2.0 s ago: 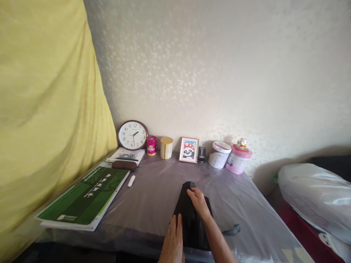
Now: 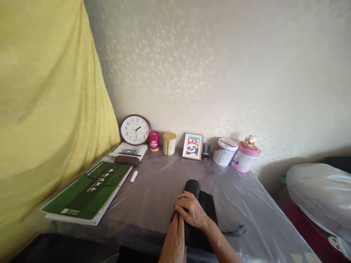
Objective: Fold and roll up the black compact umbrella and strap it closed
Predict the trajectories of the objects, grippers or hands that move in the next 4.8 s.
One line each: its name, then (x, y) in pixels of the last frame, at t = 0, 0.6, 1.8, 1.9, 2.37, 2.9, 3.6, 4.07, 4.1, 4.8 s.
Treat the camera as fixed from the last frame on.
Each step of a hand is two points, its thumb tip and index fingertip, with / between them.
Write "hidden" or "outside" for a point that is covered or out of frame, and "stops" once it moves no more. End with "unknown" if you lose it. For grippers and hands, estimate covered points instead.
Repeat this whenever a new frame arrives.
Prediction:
right hand: (178, 206)/(176, 211) (195, 179)/(193, 178) (196, 192)/(195, 190) (193, 191)/(192, 189) (186, 193)/(185, 190) (183, 205)/(179, 205) (187, 183)/(183, 184) (214, 197)/(211, 197) (214, 199)/(211, 198) (201, 200)/(201, 197)

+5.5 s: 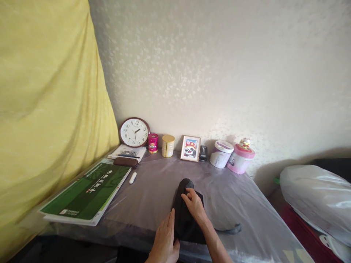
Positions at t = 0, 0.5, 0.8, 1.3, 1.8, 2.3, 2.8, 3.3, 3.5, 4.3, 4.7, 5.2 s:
left hand: (172, 243)/(172, 211) (174, 243)/(172, 207) (171, 244)/(175, 211) (171, 244)/(173, 211) (172, 240)/(174, 209) (172, 237)/(173, 210) (173, 237)/(172, 211) (172, 236)/(171, 211) stops
right hand: (183, 194)/(183, 191) (178, 199)/(176, 203) (178, 203)/(173, 204) (180, 187)/(175, 190) (206, 189)/(202, 190) (200, 198)/(199, 198) (197, 198)/(196, 195) (188, 191)/(189, 188) (184, 190)/(185, 187) (183, 208)/(174, 196) (177, 212)/(174, 210) (172, 209)/(168, 202)

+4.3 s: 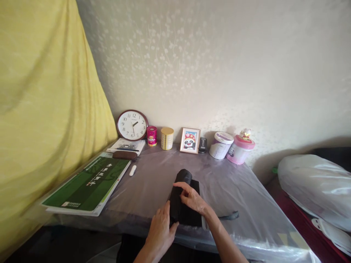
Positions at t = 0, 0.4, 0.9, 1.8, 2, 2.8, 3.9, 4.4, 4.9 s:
right hand: (183, 198)/(174, 187) (177, 202)/(174, 200) (172, 199)/(168, 193) (178, 175)/(174, 176) (186, 172)/(184, 169) (192, 189)/(192, 183) (177, 197)/(173, 191) (179, 200)/(172, 195) (176, 178)/(171, 175)

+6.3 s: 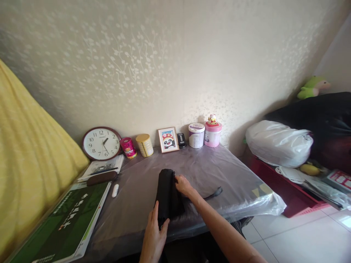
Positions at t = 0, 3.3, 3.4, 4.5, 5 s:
black compact umbrella: (167, 197) (174, 191) (175, 191) (177, 196) (178, 196)
left hand: (164, 216)/(157, 201) (182, 225)/(175, 201) (182, 227)/(172, 202) (181, 234)/(171, 200) (181, 234)/(171, 201)

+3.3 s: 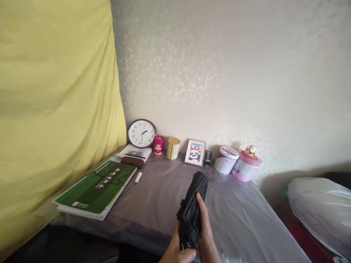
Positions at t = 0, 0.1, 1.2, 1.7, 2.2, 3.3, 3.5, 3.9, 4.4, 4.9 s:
black compact umbrella: (192, 209) (192, 209) (194, 216) (195, 217) (194, 215) (190, 213) (189, 212) (186, 212) stops
left hand: (193, 252)/(189, 221) (191, 255)/(185, 220) (189, 262)/(185, 217) (189, 262)/(185, 218) outside/(185, 216) (188, 237)/(177, 210) (179, 238)/(178, 207) (173, 237)/(181, 214) (172, 239)/(183, 219) (169, 243)/(177, 216)

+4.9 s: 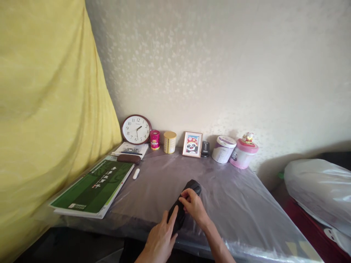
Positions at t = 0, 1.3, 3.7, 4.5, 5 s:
black compact umbrella: (184, 204) (175, 201) (187, 198) (192, 204) (196, 205)
left hand: (171, 233)/(176, 207) (156, 218)/(156, 199) (171, 223)/(173, 206) (174, 232)/(177, 202) (177, 228)/(183, 211)
right hand: (182, 197)/(183, 196) (208, 205)/(205, 204) (210, 218)/(210, 222) (203, 190)/(195, 187) (188, 184)/(183, 184)

